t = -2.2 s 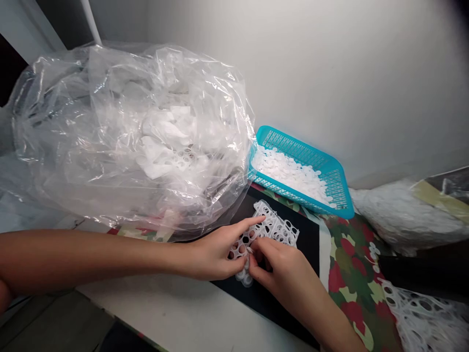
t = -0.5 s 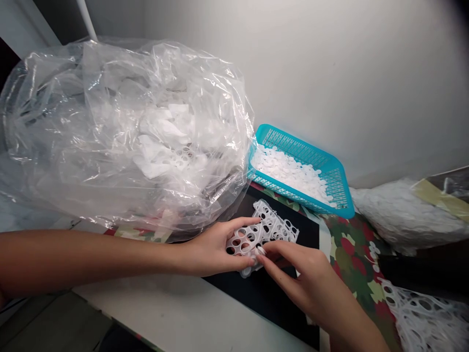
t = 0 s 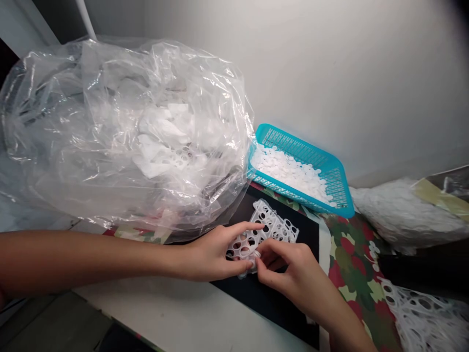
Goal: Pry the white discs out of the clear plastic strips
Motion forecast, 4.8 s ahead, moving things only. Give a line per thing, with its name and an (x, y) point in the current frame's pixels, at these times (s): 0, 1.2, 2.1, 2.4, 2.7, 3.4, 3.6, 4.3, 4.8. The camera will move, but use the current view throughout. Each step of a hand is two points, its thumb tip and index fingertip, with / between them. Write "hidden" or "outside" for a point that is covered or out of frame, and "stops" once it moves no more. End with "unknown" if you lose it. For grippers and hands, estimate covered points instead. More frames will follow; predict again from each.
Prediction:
small bunch of white discs: (256, 254) (262, 241) (256, 250) (257, 249) (257, 249) (254, 250) (255, 251) (262, 242) (287, 236)
left hand: (253, 264)/(265, 227) (257, 243)/(260, 221) (256, 243)/(256, 218) (258, 260)/(257, 220) (258, 257)/(258, 221) (255, 257)/(256, 217) (255, 258)/(257, 218) (254, 262)/(262, 234) (259, 265)/(264, 230)
right hand: (260, 261)/(257, 267) (269, 255)/(261, 245) (264, 263)/(255, 260) (267, 259)/(258, 255) (265, 261)/(261, 266) (264, 258)/(258, 268) (264, 254)/(259, 266) (266, 253)/(262, 258) (296, 246)/(292, 240)

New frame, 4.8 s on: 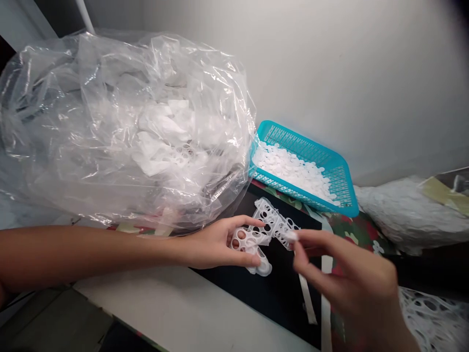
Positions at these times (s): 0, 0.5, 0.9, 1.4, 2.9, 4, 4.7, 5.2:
clear perforated plastic strip: (251, 244) (248, 246) (249, 253) (248, 253) (248, 258) (248, 259) (250, 248) (248, 244)
small bunch of white discs: (290, 236) (255, 253) (256, 257) (254, 261) (255, 268) (257, 259) stops
left hand: (261, 265)/(266, 229) (260, 268)/(264, 223) (264, 275)/(267, 227) (258, 278)/(267, 226) (263, 276)/(271, 229) (255, 292)/(271, 230) (259, 263)/(270, 231) (257, 256)/(266, 223)
right hand: (299, 246)/(295, 240) (268, 269)/(258, 265) (269, 274)/(257, 267) (267, 279)/(260, 280) (270, 282)/(253, 288) (269, 273)/(256, 272) (270, 273)/(262, 278) (273, 275)/(260, 268)

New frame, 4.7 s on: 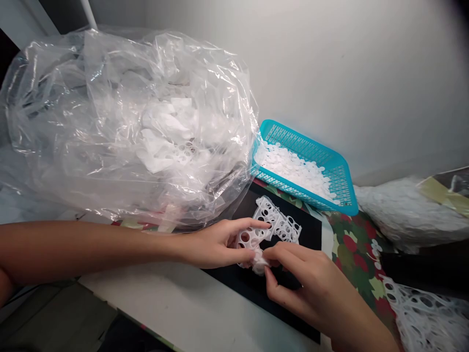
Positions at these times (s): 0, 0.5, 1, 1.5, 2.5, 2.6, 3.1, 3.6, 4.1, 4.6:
clear perforated plastic strip: (251, 244) (249, 240) (249, 241) (251, 239) (254, 242) (255, 240) (256, 233) (258, 230) (255, 234) (260, 230)
left hand: (261, 258)/(271, 228) (258, 252)/(267, 221) (260, 257)/(265, 228) (262, 251)/(269, 225) (262, 241)/(269, 225) (262, 239)/(269, 224) (258, 240)/(265, 217) (258, 237)/(268, 212) (257, 240)/(262, 215) (257, 235)/(255, 216)
right hand: (271, 269)/(263, 273) (274, 270)/(261, 263) stops

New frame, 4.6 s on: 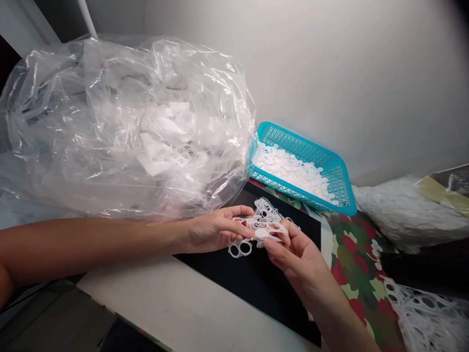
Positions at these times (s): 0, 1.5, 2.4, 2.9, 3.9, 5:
clear perforated plastic strip: (258, 232) (255, 245) (257, 251) (266, 251) (280, 251) (267, 242)
left hand: (255, 236)/(253, 218) (249, 256)/(252, 263) (253, 265)/(247, 271) (254, 252)/(251, 259) (257, 239)/(263, 246) (256, 250)/(258, 254)
right hand: (268, 239)/(273, 240) (259, 252)/(265, 256) (264, 259)/(277, 262) (279, 262)/(297, 262) (307, 247)/(327, 246) (280, 252)/(281, 241)

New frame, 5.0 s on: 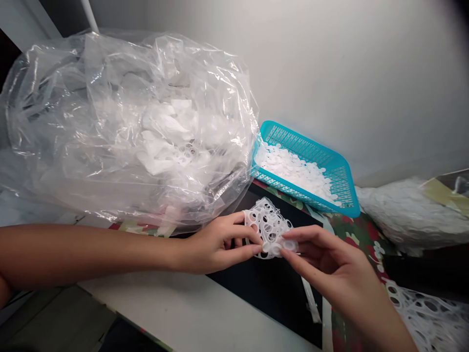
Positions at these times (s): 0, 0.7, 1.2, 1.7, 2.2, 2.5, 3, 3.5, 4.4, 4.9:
clear perforated plastic strip: (270, 242) (260, 240) (261, 243) (263, 244) (264, 245) (269, 243) (266, 248) (264, 251) stops
left hand: (258, 251)/(260, 254) (259, 255)/(251, 257) (258, 257)/(256, 262) (258, 257)/(247, 259) (263, 253)/(256, 252) (263, 246)/(254, 246) (264, 249)/(247, 244) (262, 257)/(244, 245) (262, 258)/(245, 247) (265, 252)/(246, 243)
right hand: (283, 253)/(284, 242) (270, 253)/(264, 230) (269, 250)/(274, 236) (269, 249)/(281, 240) (275, 244)/(295, 246) (283, 240)/(303, 249) (279, 251)/(300, 255) (276, 254)/(298, 262) (268, 257)/(286, 253) (275, 244)/(291, 243)

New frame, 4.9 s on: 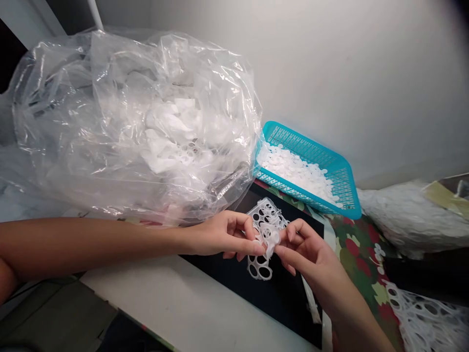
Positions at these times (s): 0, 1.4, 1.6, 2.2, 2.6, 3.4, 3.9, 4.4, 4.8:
clear perforated plastic strip: (264, 250) (260, 250) (263, 247) (260, 250) (260, 247) (260, 245) (261, 248) (258, 257) (259, 268)
left hand: (266, 252)/(248, 242) (265, 252)/(245, 242) (265, 253)/(247, 243) (265, 258)/(245, 245) (267, 249)/(245, 239) (265, 244)/(245, 238) (263, 251)/(243, 239) (267, 257)/(245, 246) (265, 268)/(242, 252)
right hand: (277, 243)/(293, 243) (274, 251)/(290, 250) (273, 245)/(294, 245) (276, 248)/(293, 249) (278, 242)/(295, 250) (273, 243)/(279, 245) (274, 248)/(282, 250) (272, 262)/(296, 266) (274, 274)/(302, 277)

